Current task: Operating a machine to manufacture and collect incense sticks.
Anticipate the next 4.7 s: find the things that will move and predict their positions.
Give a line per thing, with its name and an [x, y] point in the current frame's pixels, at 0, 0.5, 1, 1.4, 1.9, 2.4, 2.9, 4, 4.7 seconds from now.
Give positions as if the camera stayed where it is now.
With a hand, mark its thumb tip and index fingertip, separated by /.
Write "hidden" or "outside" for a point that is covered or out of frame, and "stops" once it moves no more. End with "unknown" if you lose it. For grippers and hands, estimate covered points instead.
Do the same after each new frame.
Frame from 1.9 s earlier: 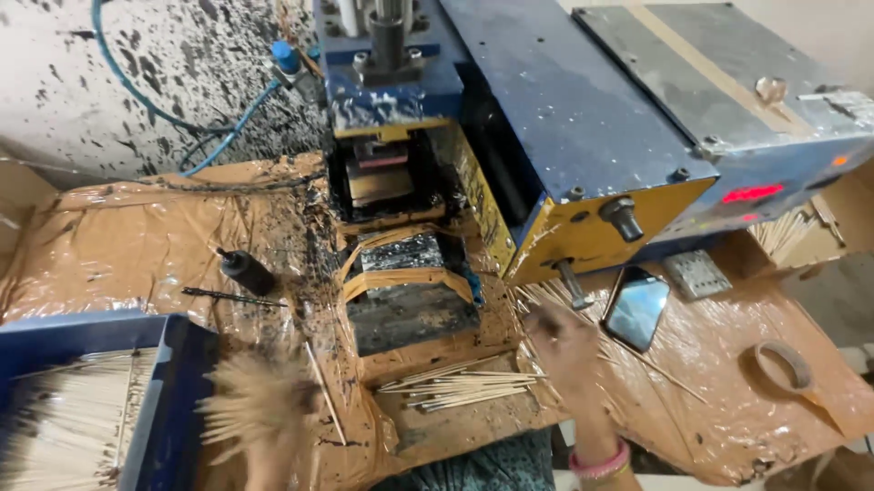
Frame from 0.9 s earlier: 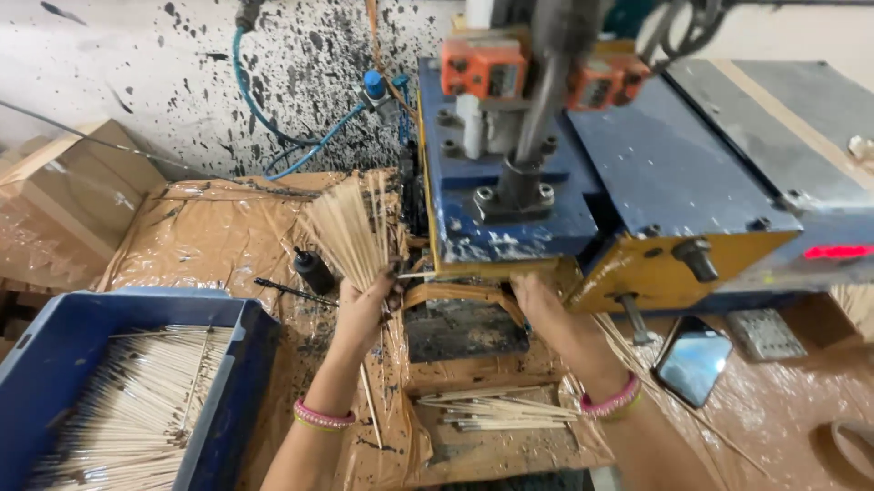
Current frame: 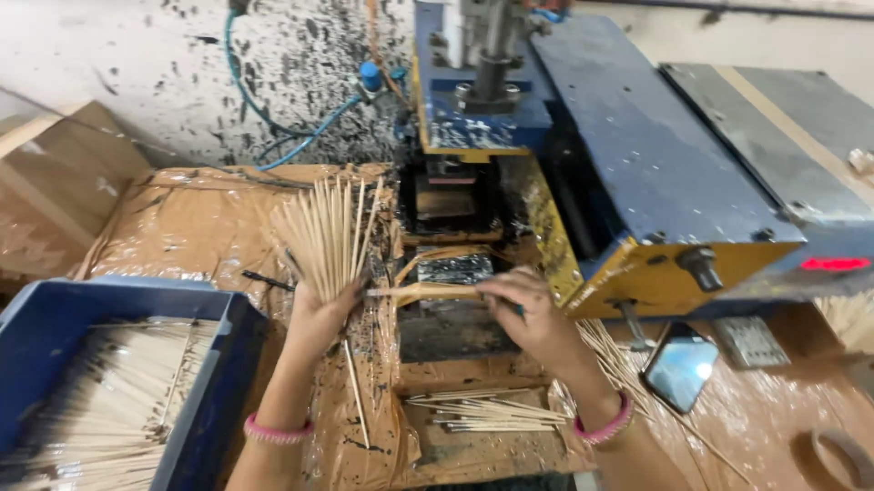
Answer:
bundle of thin wooden sticks: [326, 245] [353, 231] [288, 315] [362, 297] [352, 232] [299, 295] [363, 296] [252, 371] [337, 225]
thin wooden stick: [423, 291] [415, 273] hidden hidden hidden hidden hidden hidden hidden
thin wooden stick: hidden hidden hidden [448, 333] [439, 271] hidden hidden hidden hidden
left hand: [356, 285]/[360, 273] [384, 268]/[390, 262] [323, 338]/[326, 335] [381, 335]/[385, 321] [383, 268]/[394, 263] [328, 330]/[333, 326] [374, 340]/[385, 333] [291, 387]/[292, 373] [369, 266]/[375, 262]
right hand: [489, 306]/[479, 290] [514, 297]/[510, 290] [619, 344]/[623, 328] [508, 335]/[501, 320] [508, 292]/[494, 266] [592, 336]/[591, 324] [509, 338]/[499, 323] [610, 343]/[618, 337] [502, 282]/[474, 262]

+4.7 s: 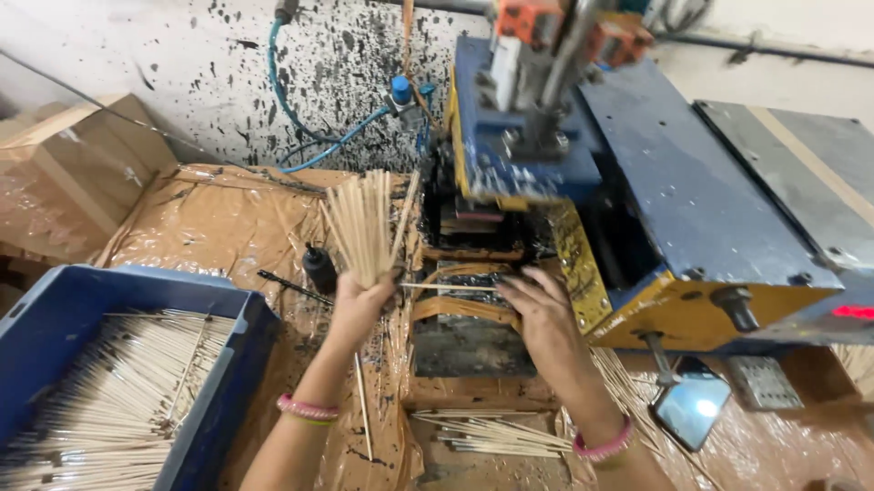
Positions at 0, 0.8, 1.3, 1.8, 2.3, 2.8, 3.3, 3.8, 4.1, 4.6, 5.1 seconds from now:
bundle of thin wooden sticks: [366, 235] [296, 327] [399, 316] [378, 243] [306, 321] [392, 325] [393, 238] [309, 318] [419, 379] [375, 243] [375, 251]
thin wooden stick: hidden hidden [479, 351] [463, 288] hidden hidden hidden hidden hidden hidden hidden
thin wooden stick: hidden hidden hidden hidden hidden [475, 361] [471, 291] [544, 306] hidden hidden hidden
thin wooden stick: hidden hidden hidden hidden hidden hidden hidden hidden [486, 384] [459, 292] [459, 293]
left hand: [393, 278]/[400, 273] [335, 352]/[340, 355] [408, 361]/[417, 349] [410, 281]/[409, 290] [337, 345]/[344, 352] [399, 368]/[403, 351] [420, 288]/[414, 295] [336, 353]/[342, 356] [408, 410]/[417, 394] [398, 287]/[399, 292] [404, 291]/[409, 303]
right hand: [527, 304]/[501, 282] [622, 374]/[624, 363] [539, 353]/[535, 342] [531, 309]/[514, 284] [606, 368]/[603, 359] [539, 364]/[533, 350] [540, 313]/[520, 290] [603, 366]/[604, 349] [569, 400]/[573, 363] [527, 315]/[502, 291] [532, 317]/[526, 302]

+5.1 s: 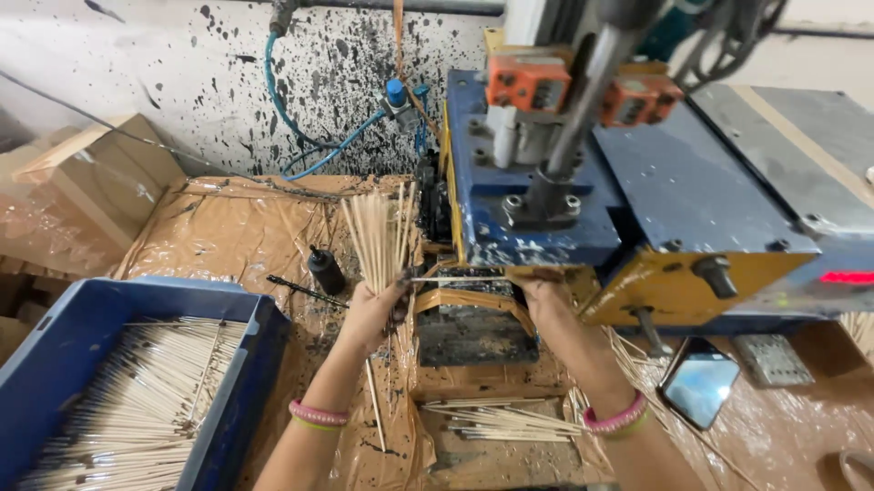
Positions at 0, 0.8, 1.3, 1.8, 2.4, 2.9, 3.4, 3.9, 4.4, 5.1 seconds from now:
bundle of thin wooden sticks: [380, 243] [423, 314] [392, 235] [313, 320] [354, 264] [387, 235] [269, 395] [363, 282] [377, 234] [409, 367]
thin wooden stick: hidden [477, 338] [450, 279] hidden hidden hidden hidden hidden hidden hidden
thin wooden stick: hidden hidden hidden hidden [441, 299] [431, 275] hidden hidden hidden hidden
thin wooden stick: hidden hidden hidden hidden hidden hidden hidden [449, 310] [434, 276] hidden
left hand: [410, 279]/[415, 291] [410, 356]/[422, 351] [417, 272]/[418, 282] [343, 346]/[345, 339] [377, 299]/[380, 314] [407, 275]/[409, 278] [305, 397]/[312, 390] [382, 315]/[389, 317] [406, 271]/[404, 273] [404, 388]/[405, 380]
right hand: [533, 297]/[527, 284] [533, 340]/[525, 326] [538, 303]/[526, 287] [616, 342]/[614, 327] [509, 306]/[494, 295] [520, 297]/[514, 296] [620, 361]/[624, 340] [509, 312]/[499, 299] [531, 299]/[526, 296] [559, 381]/[554, 344]

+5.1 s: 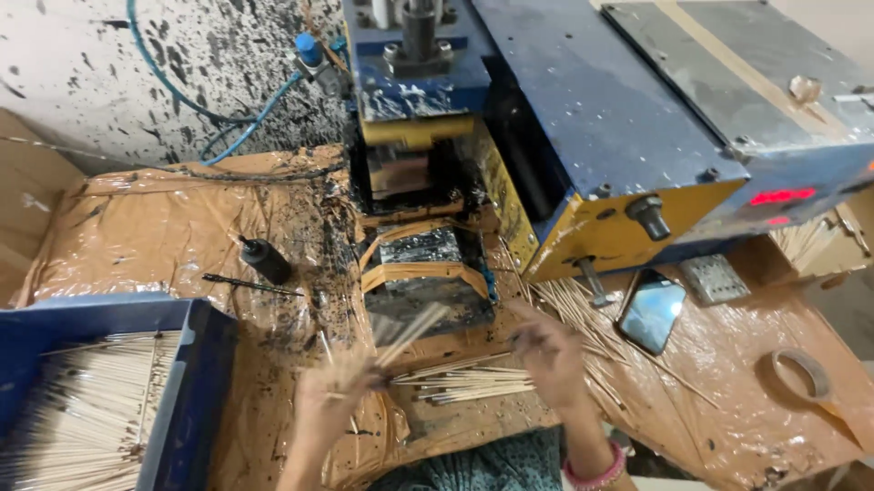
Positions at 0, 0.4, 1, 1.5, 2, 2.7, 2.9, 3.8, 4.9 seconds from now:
bundle of thin wooden sticks: [371, 352] [282, 235] [304, 226] [378, 330] [299, 216] [275, 288] [296, 332] [327, 215] [291, 260]
thin wooden stick: [412, 334] [387, 265] [407, 251] hidden hidden hidden hidden hidden hidden
thin wooden stick: hidden hidden hidden hidden [394, 253] [471, 259] hidden hidden hidden
left hand: [370, 373]/[369, 366] [322, 277]/[326, 280] [343, 255]/[350, 264] [376, 365]/[385, 358] [336, 259]/[338, 265] [305, 326]/[312, 311] [335, 353]/[343, 354] [355, 256]/[354, 272] [322, 295]/[331, 304]
right hand: [522, 342]/[513, 307] [455, 269]/[435, 256] [489, 262]/[475, 252] [523, 332]/[524, 314] [469, 259]/[443, 241] [540, 295]/[530, 272] [569, 330]/[570, 302] [477, 266]/[462, 242] [469, 286]/[454, 273]

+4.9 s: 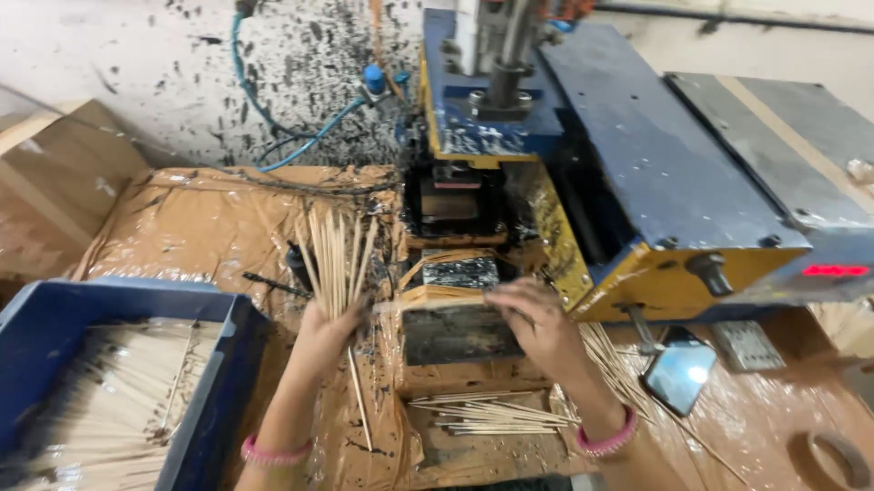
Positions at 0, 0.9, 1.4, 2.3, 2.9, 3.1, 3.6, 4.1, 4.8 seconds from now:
bundle of thin wooden sticks: [337, 266] [276, 345] [368, 317] [310, 322] [414, 351] [334, 243] [361, 228] [324, 359] [369, 226]
thin wooden stick: hidden hidden [447, 345] [487, 292] hidden hidden hidden hidden hidden
thin wooden stick: hidden hidden hidden hidden [449, 357] [418, 285] [418, 276] hidden hidden
left hand: [361, 303]/[367, 313] [303, 372]/[305, 354] [382, 364]/[390, 361] [328, 334]/[333, 313] [389, 384]/[389, 388] [353, 285]/[363, 301] [389, 269]/[384, 290] [351, 376]/[356, 382] [395, 272]/[395, 281]
right hand: [504, 313]/[492, 298] [610, 347]/[614, 339] [511, 336]/[501, 325] [544, 328]/[532, 305] [504, 355]/[495, 340] [491, 297]/[473, 279] [512, 290]/[513, 298] [584, 362]/[591, 340] [514, 286]/[490, 263]

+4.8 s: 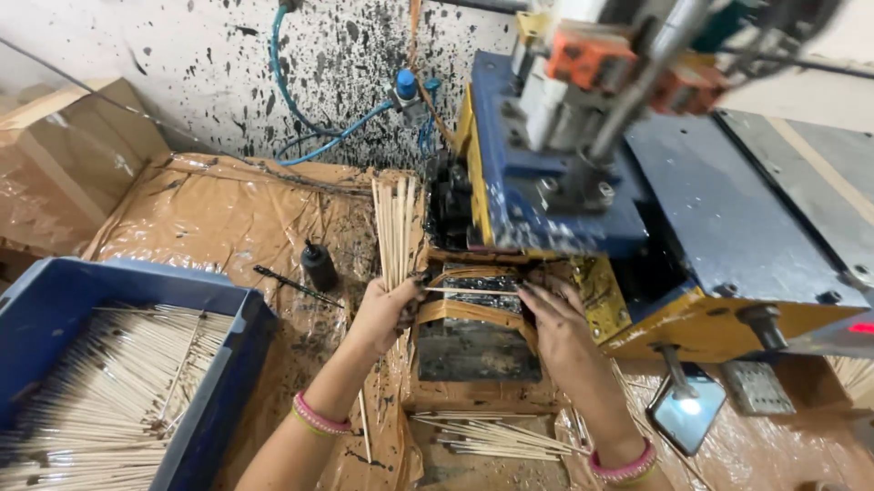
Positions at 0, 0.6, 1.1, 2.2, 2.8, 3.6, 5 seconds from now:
bundle of thin wooden sticks: [396, 235] [311, 321] [399, 319] [264, 358] [358, 268] [318, 298] [353, 281]
thin wooden stick: hidden hidden hidden hidden [448, 318] [529, 315] hidden
left hand: [418, 283]/[418, 292] [333, 343]/[344, 331] [394, 371]/[409, 370] [290, 393]/[293, 369] [376, 312]/[379, 329] [337, 333]/[345, 325] [362, 314]/[374, 308]
right hand: [541, 310]/[519, 284] [622, 380]/[627, 365] [538, 370]/[529, 358] [633, 382]/[638, 366] [514, 334]/[503, 319] [585, 356]/[584, 347] [539, 324]/[531, 316]

